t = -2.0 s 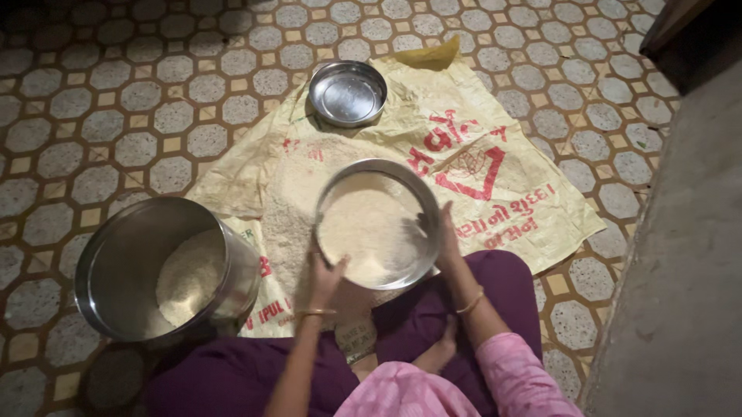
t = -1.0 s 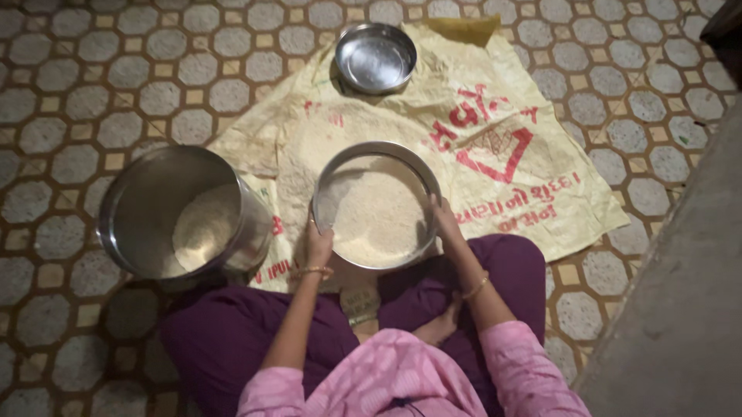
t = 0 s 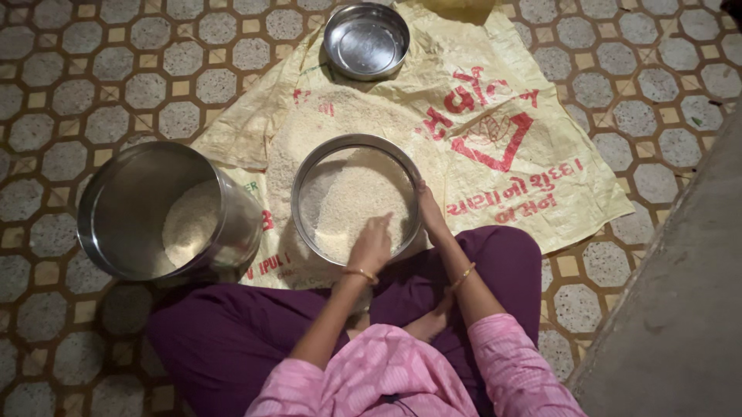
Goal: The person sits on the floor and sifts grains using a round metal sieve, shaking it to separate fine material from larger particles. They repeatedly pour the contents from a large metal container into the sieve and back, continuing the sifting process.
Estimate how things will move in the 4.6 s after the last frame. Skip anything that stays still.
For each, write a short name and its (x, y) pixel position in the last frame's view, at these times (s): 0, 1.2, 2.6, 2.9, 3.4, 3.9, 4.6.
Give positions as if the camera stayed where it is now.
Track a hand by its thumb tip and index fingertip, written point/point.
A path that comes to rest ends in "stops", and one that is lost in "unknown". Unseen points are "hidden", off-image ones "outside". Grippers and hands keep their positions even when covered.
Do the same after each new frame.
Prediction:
left hand: (384, 231)/(387, 212) (340, 159)/(332, 160) (399, 213)/(400, 201) (385, 198)/(389, 188) (320, 196)/(319, 185) (334, 210)/(327, 193) (344, 236)/(349, 236)

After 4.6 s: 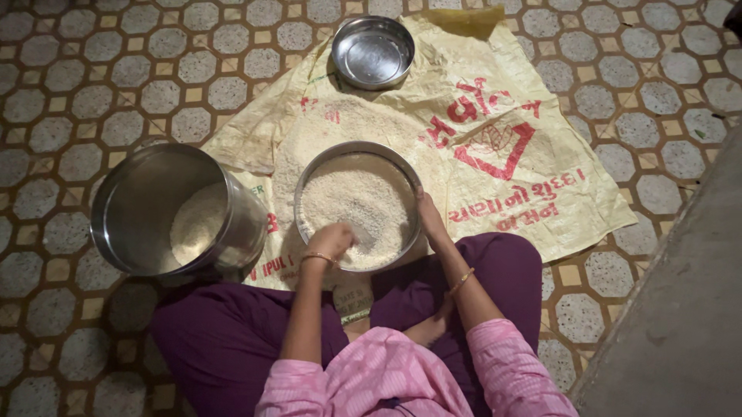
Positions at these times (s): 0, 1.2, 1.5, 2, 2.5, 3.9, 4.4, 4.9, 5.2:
left hand: (348, 239)/(354, 239) (364, 186)/(359, 169) (396, 197)/(382, 181) (361, 220)/(369, 220) (400, 241)/(370, 212) (396, 207)/(388, 202) (382, 223)/(364, 199) (382, 241)/(348, 217) (392, 231)/(367, 205)

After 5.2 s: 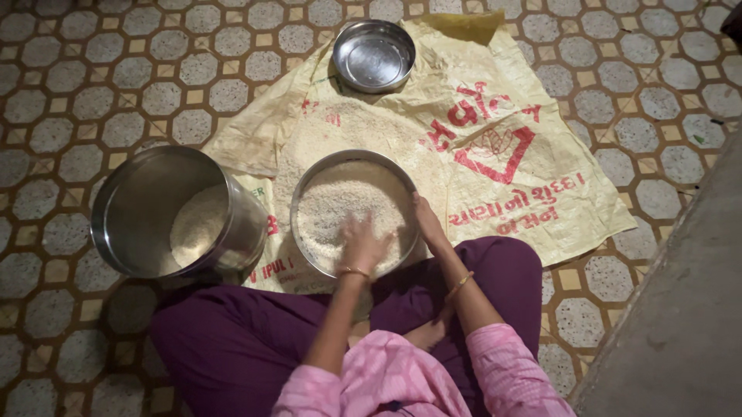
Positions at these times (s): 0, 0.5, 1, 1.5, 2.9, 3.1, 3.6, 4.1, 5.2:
left hand: (394, 236)/(369, 210) (355, 212)/(326, 185) (367, 193)/(342, 167) (390, 259)/(394, 245) (380, 262)/(372, 264) (398, 257)/(386, 238) (418, 245)/(398, 236) (415, 211)/(405, 210) (354, 206)/(357, 199)

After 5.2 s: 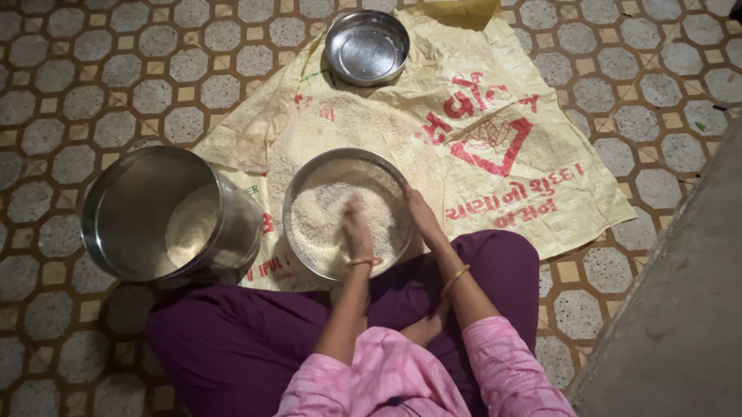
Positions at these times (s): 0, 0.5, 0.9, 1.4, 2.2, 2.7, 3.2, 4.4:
round metal sieve: (349, 214) (348, 215) (359, 196) (393, 164) (352, 211) (334, 203) (333, 194) (336, 191)
left hand: (348, 202)/(351, 195) (317, 201)/(333, 197) (273, 218)/(283, 208) (264, 221)/(284, 217) (280, 208)/(295, 201) (286, 207)/(290, 206) (283, 205)/(287, 203) (293, 205)/(298, 204)
right hand: (409, 189)/(403, 196) (408, 189)/(403, 197) (424, 185)/(418, 185) (450, 186)/(441, 188) (425, 192)/(420, 188) (438, 186)/(402, 183) (443, 182)/(407, 180) (441, 186)/(408, 187)

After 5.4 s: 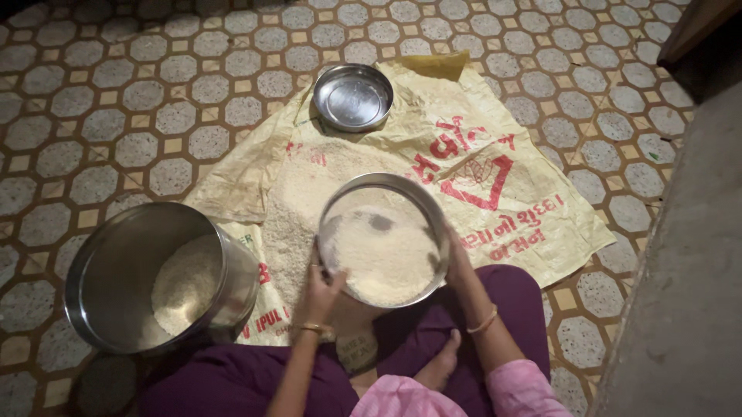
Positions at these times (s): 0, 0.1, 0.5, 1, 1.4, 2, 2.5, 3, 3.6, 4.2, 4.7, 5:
round metal sieve: (381, 241) (355, 240) (369, 237) (363, 239) (357, 246) (356, 248) stops
left hand: (334, 268)/(306, 249) (309, 258)/(296, 253) (318, 259)/(309, 253) (323, 269)/(304, 246) (315, 282)/(292, 252) (312, 284)/(289, 259) (311, 281)/(285, 255) (367, 296)/(375, 289) (340, 265)/(343, 249) (345, 285)/(352, 283) (365, 308)/(366, 305) (365, 308)/(366, 306)
right hand: (443, 227)/(430, 222) (435, 232)/(416, 226) (446, 230)/(420, 231) (419, 234)/(415, 231) (413, 236)/(412, 227) (415, 234)/(412, 231) (418, 235)/(411, 234) (422, 234)/(414, 232) stops

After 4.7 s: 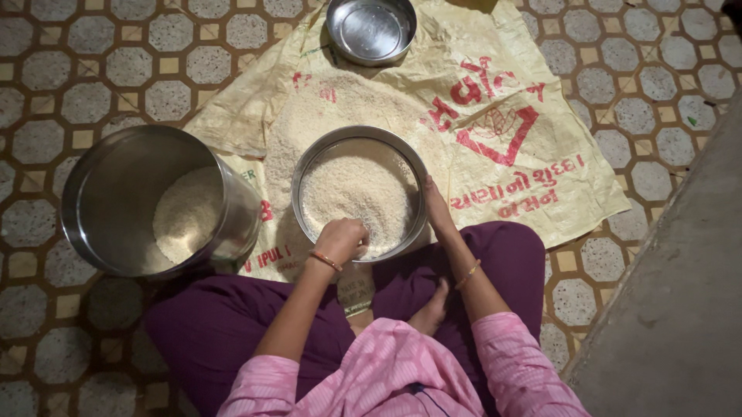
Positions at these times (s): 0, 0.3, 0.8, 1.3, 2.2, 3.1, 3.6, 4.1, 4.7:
left hand: (361, 249)/(362, 246) (361, 248)/(363, 247) (362, 246)/(363, 246) (341, 219)/(343, 213) (349, 285)/(350, 283) (480, 240)/(479, 232) (366, 198)/(316, 179) (404, 225)/(398, 205) (368, 223)/(338, 202)

